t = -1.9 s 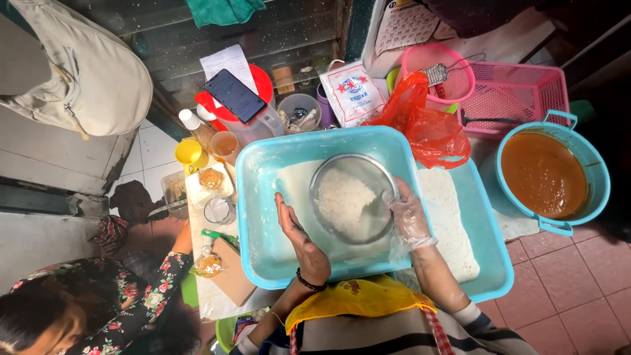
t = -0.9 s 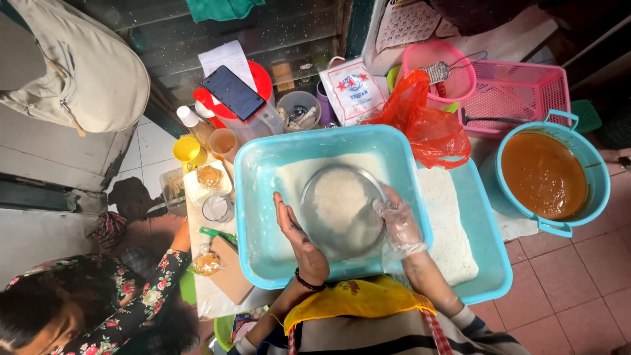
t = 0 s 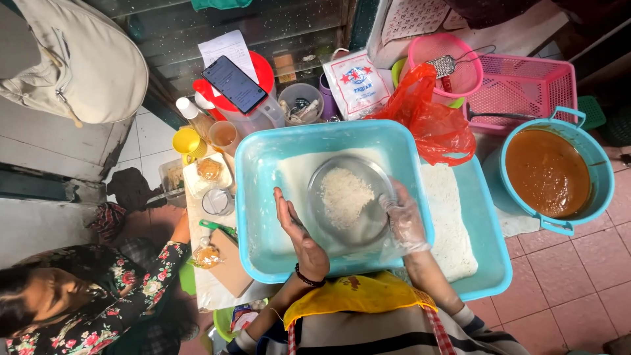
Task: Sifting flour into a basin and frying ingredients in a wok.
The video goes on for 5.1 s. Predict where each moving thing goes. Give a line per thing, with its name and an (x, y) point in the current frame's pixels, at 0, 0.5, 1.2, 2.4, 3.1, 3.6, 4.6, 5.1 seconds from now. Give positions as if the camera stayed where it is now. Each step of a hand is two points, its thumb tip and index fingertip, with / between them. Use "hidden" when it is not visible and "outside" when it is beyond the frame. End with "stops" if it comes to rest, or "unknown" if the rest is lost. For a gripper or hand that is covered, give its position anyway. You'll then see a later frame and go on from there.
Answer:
round metal sieve: (351, 200) (356, 197) (356, 198) (358, 198) (362, 182) (345, 201) (344, 209) (347, 208)
left hand: (306, 242)/(280, 197) (306, 244)/(280, 198) (326, 216)/(316, 190) (328, 218)/(319, 192) (313, 209)/(297, 187) (303, 215)/(285, 189) (289, 223)/(271, 196) (288, 225)/(269, 197)
right hand: (382, 197)/(386, 179) (382, 203)/(383, 183) (390, 194)/(393, 179) (347, 204)/(349, 192) (386, 187)/(385, 178) (381, 199)/(381, 194) (378, 199)/(380, 187) (376, 198)/(376, 196)

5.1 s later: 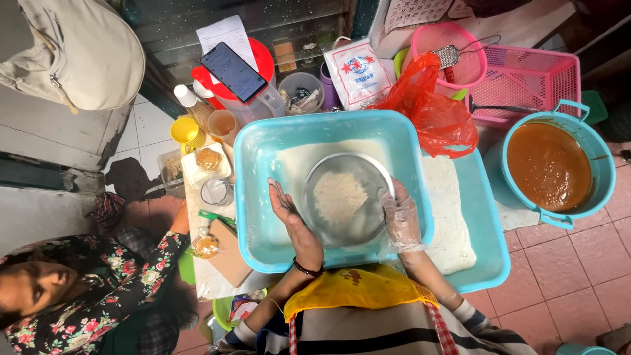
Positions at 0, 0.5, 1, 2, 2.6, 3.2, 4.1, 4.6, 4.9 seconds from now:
round metal sieve: (348, 198) (341, 207) (353, 194) (362, 189) (446, 92) (438, 105) (413, 202) (464, 219) (451, 235)
left hand: (288, 215)/(268, 186) (286, 216)/(267, 187) (285, 216)/(266, 189) (280, 216)/(262, 189) (241, 222)/(224, 200) (242, 218)/(227, 197) (271, 217)/(254, 190) (267, 220)/(247, 194) (258, 218)/(240, 193)
right hand: (378, 188)/(378, 187) (378, 195)/(377, 191) (381, 196)/(380, 190) (391, 188)/(391, 176) (479, 100)/(485, 83) (474, 118)/(471, 105) (423, 212)/(427, 213) (488, 229)/(490, 233) (469, 236)/(470, 237)

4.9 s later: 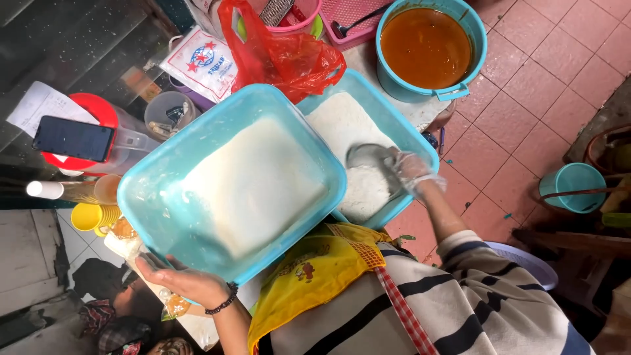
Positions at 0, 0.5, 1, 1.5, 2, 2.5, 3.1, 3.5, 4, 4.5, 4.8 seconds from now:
round metal sieve: (375, 166) (383, 146) (374, 129) (236, 165) (243, 175) (238, 176) (243, 180) (247, 183) (246, 196) (252, 189) (255, 178)
left hand: (157, 274)/(138, 257) (158, 274)/(142, 257) (162, 271)/(142, 254) (191, 274)/(163, 259) (208, 243)/(175, 228) (174, 245)/(145, 220) (170, 251)/(148, 225) (174, 255)/(149, 231) (174, 255)/(149, 236) stops
right hand: (388, 158)/(392, 157) (409, 143)/(414, 135) (395, 126)/(400, 127) (271, 161)/(262, 153) (258, 154)/(265, 141) (266, 167)/(263, 163) (268, 176)/(269, 166) (267, 186)/(270, 171) (271, 190)/(270, 170) (278, 177)/(280, 157) (273, 173)/(275, 154)

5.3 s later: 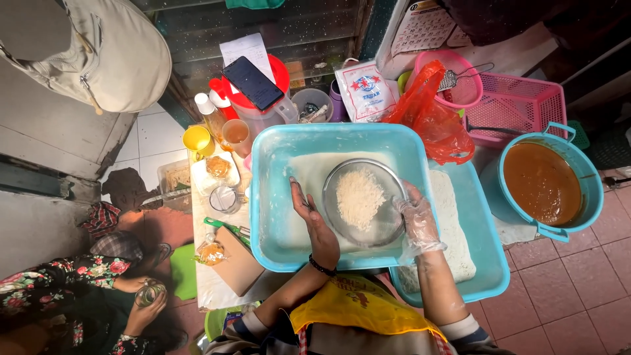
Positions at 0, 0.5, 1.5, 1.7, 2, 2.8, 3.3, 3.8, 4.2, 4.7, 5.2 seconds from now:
round metal sieve: (365, 202) (376, 187) (371, 192) (369, 191) (359, 203) (360, 205) (367, 190) (357, 206) (357, 204) (360, 199) (362, 199)
left hand: (309, 211)/(291, 182) (307, 215)/(291, 184) (308, 218)/(291, 184) (308, 218)/(291, 184) (307, 217)/(290, 184) (304, 214)/(288, 186) (305, 222)/(288, 189) stops
right hand: (399, 200)/(403, 180) (400, 197)/(404, 179) (393, 203)/(395, 185) (393, 205)/(391, 186) (392, 205)/(390, 186) (384, 204)/(389, 191) (392, 200)/(390, 190) (386, 199)/(387, 192) (382, 197)/(385, 194) (393, 195)/(392, 190) (390, 197)/(390, 193)

